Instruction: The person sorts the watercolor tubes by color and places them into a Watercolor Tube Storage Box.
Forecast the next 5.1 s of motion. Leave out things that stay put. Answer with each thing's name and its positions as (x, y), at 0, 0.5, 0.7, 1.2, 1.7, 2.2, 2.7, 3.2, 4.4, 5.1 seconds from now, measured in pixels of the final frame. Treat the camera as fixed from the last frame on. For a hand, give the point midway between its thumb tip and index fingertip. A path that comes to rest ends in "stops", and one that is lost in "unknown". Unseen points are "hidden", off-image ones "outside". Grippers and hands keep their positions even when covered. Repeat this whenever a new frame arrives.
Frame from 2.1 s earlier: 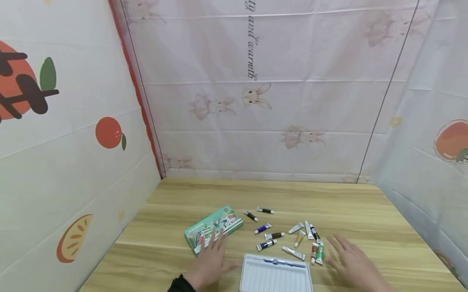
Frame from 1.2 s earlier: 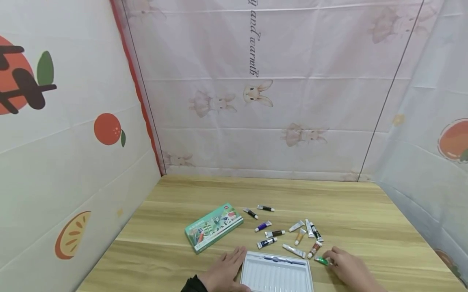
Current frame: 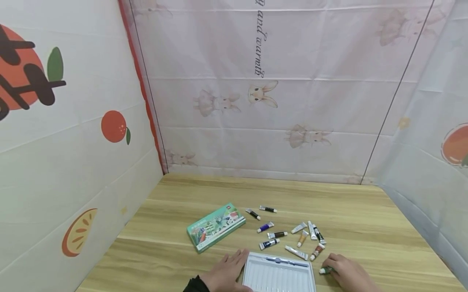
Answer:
green paint tube: (327, 270) (313, 270) (306, 279) (303, 287) hidden hidden hidden (305, 282) stops
right hand: (322, 270) (306, 270) (300, 277) (297, 289) unknown

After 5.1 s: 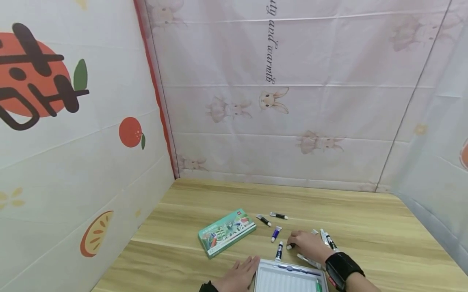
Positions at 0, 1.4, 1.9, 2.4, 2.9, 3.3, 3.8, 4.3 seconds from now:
dark brown paint tube: (293, 245) (301, 277) (305, 281) (309, 285) (312, 289) stops
right hand: (287, 246) (294, 279) outside outside outside outside (297, 257) (296, 256)

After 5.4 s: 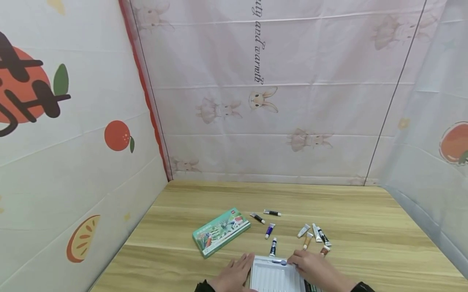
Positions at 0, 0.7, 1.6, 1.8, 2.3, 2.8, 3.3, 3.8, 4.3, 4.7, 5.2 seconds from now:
white paint tube: (292, 262) (292, 282) hidden hidden hidden (301, 280) stops
white paint tube: (303, 230) (303, 230) (303, 230) (303, 230) (303, 230) (303, 230) (301, 232) (301, 234) (298, 234) (292, 241) (289, 259)
right hand: (287, 266) (285, 282) (291, 288) outside outside (298, 249) (296, 234) (296, 233) (293, 234) (288, 240) (284, 258)

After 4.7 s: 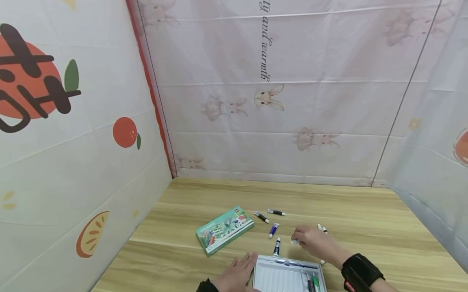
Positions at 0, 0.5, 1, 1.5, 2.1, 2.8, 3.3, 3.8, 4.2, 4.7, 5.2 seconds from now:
white paint tube: (296, 242) (293, 260) hidden hidden (300, 282) stops
white paint tube: (320, 227) (320, 227) (320, 227) (320, 227) (320, 227) (320, 227) (320, 227) (320, 235) (302, 232) (307, 237) (308, 240)
yellow ochre paint tube: (310, 243) (314, 243) (314, 243) (314, 243) (314, 243) (314, 243) (314, 243) (311, 241) (304, 240) (301, 243) (301, 243)
right hand: (292, 241) (288, 259) (285, 280) (294, 289) (301, 270) (320, 260) (321, 252) (315, 233) (303, 233) (304, 237) (304, 239)

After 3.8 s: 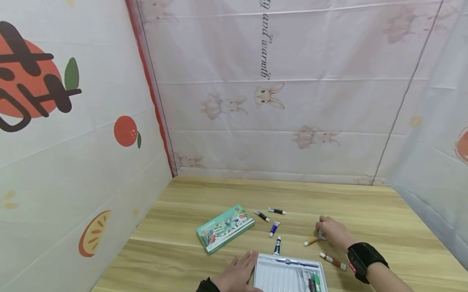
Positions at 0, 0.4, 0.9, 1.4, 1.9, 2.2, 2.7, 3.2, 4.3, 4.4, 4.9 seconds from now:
white paint tube: (321, 234) (303, 230) (309, 236) (309, 239) (304, 247) (300, 258) (294, 267) hidden hidden hidden hidden
yellow ochre paint tube: (312, 240) (304, 238) (302, 242) stops
right hand: (315, 232) (304, 232) (305, 236) (305, 238) (299, 246) (296, 256) (292, 271) (286, 281) (291, 288) stops

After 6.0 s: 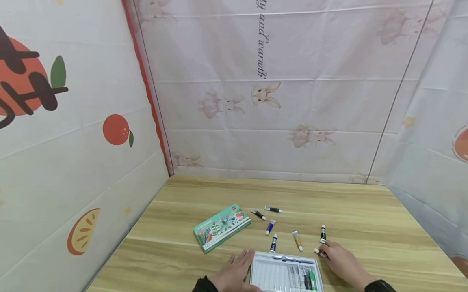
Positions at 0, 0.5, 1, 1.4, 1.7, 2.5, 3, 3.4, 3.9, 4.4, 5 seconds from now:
reddish-brown paint tube: (321, 254) (318, 253) (308, 256) (302, 259) (296, 263) hidden hidden hidden hidden (287, 276) (287, 276)
right hand: (317, 254) (311, 254) (301, 256) (294, 260) (289, 264) (276, 279) (279, 282) (282, 283) (281, 282) (294, 246) (295, 249)

